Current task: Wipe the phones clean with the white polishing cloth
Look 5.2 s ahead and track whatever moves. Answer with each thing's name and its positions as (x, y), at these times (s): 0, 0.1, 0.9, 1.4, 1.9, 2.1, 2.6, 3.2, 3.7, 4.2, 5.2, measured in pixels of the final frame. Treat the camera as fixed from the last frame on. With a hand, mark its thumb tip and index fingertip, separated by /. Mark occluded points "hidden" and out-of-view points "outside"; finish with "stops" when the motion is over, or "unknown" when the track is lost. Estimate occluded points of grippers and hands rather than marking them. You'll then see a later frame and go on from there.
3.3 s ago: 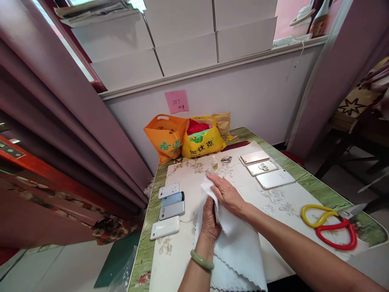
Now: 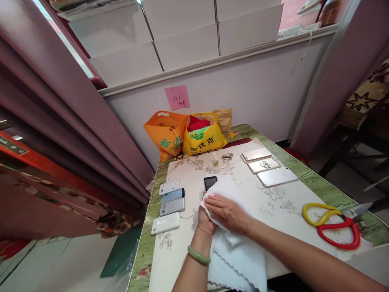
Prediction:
silver keypad phone: (213, 195) (214, 195) (214, 203) (213, 195) (209, 195) (213, 195) (211, 196) (215, 198) (221, 202) (218, 196) (212, 201)
white polishing cloth: (232, 225) (234, 227) (235, 227) (234, 226) (235, 233) (238, 230) (234, 230) (237, 241) (240, 235) (238, 234) (242, 205)
left hand: (208, 195)/(212, 195) (209, 194)/(214, 192) (210, 191)/(221, 188) (209, 193)/(216, 189) (202, 194)/(211, 189) (205, 192)/(214, 188) (211, 193)/(215, 190) (213, 194)/(215, 190) (227, 199)/(228, 196) (222, 198)/(224, 200) (209, 196)/(207, 198)
right hand: (212, 215)/(203, 206) (211, 208)/(203, 197) (208, 181)/(208, 172) (216, 177)/(216, 176) (222, 196)/(218, 193) (234, 181)/(228, 185) (217, 183)/(214, 185) (224, 195)/(221, 199) (216, 186)/(219, 189) (221, 178)/(222, 187) (257, 172)/(249, 170)

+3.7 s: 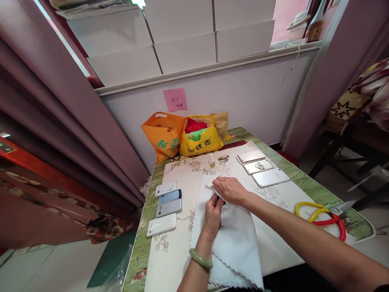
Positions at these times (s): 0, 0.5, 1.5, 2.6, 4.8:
silver keypad phone: (218, 201) (215, 196) (209, 201) (210, 184) (228, 185)
white polishing cloth: (237, 234) (235, 232) (238, 204) (232, 204) hidden
left hand: (224, 198)/(225, 195) (220, 198)/(221, 200) (207, 196)/(204, 198) (200, 177)/(201, 178) (227, 183)/(229, 191)
right hand: (213, 186)/(216, 189) (218, 178)/(220, 187) (253, 172)/(245, 170) (224, 188)/(218, 193) unknown

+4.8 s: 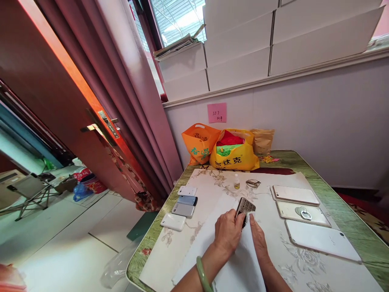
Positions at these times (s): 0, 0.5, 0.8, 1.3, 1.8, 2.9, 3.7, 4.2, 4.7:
silver keypad phone: (241, 216) (234, 232) (234, 205) (237, 221) hidden (226, 235) (238, 219) (239, 207) (239, 220)
white polishing cloth: hidden (245, 260) (245, 263) (246, 268) (246, 264) (244, 252) (250, 261) (245, 256) (245, 259)
left hand: (240, 213)/(240, 223) (236, 221)/(230, 234) (230, 195)/(230, 207) (242, 218)/(238, 221) unknown

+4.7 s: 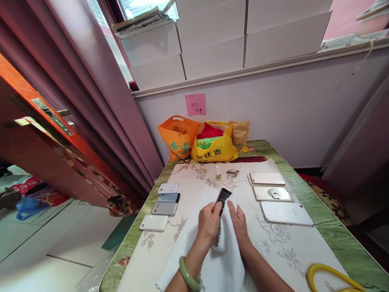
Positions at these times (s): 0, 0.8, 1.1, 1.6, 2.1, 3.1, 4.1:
silver keypad phone: (221, 213) (201, 209) (205, 204) (204, 217) (205, 215) (208, 213) (205, 215)
white polishing cloth: (227, 248) (237, 236) (215, 252) (219, 249) (214, 251) (213, 260) (212, 257)
left hand: (220, 203)/(216, 217) (193, 207)/(206, 206) (197, 210)/(205, 207) (201, 207)/(210, 203) unknown
right hand: (228, 203)/(225, 207) (269, 203)/(258, 197) (201, 235)/(200, 212) (206, 211)/(208, 194) (198, 219)/(197, 199) (199, 236)/(194, 216) (200, 249)/(193, 228)

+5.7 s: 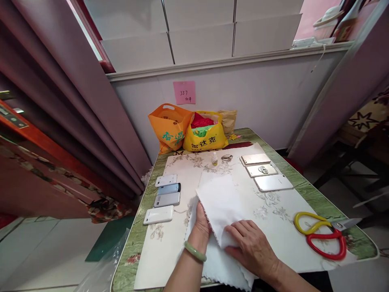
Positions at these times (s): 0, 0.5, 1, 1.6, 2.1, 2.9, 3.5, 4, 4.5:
silver keypad phone: hidden hidden hidden hidden (212, 205) (216, 203) (219, 202) (224, 199) (228, 199)
white polishing cloth: (225, 221) (233, 224) (224, 220) (227, 228) (230, 225) (229, 227) (239, 225) (241, 222) (245, 222)
left hand: (203, 198)/(215, 197) (210, 192)/(218, 190) (203, 197)/(206, 191) (208, 194)/(217, 190) (210, 190)/(220, 188) (211, 195)/(215, 192) (215, 192)/(218, 188) (225, 194)/(223, 183) (228, 194)/(223, 183)
right hand: (228, 243)/(229, 238) (240, 206)/(230, 198) (202, 210)/(199, 189) (208, 207)/(209, 187) (207, 187)/(207, 173) (213, 215)/(206, 198) (220, 181)/(214, 179) (225, 183)/(218, 180) (228, 181)/(220, 180)

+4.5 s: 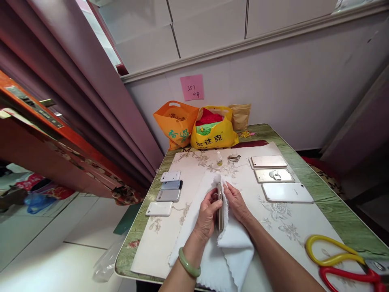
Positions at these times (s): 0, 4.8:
silver keypad phone: (221, 207) (205, 209)
white polishing cloth: (236, 235) (220, 231)
left hand: (221, 201)/(219, 188) (204, 196)/(213, 192)
right hand: (223, 187)/(216, 184) (201, 193)/(208, 178)

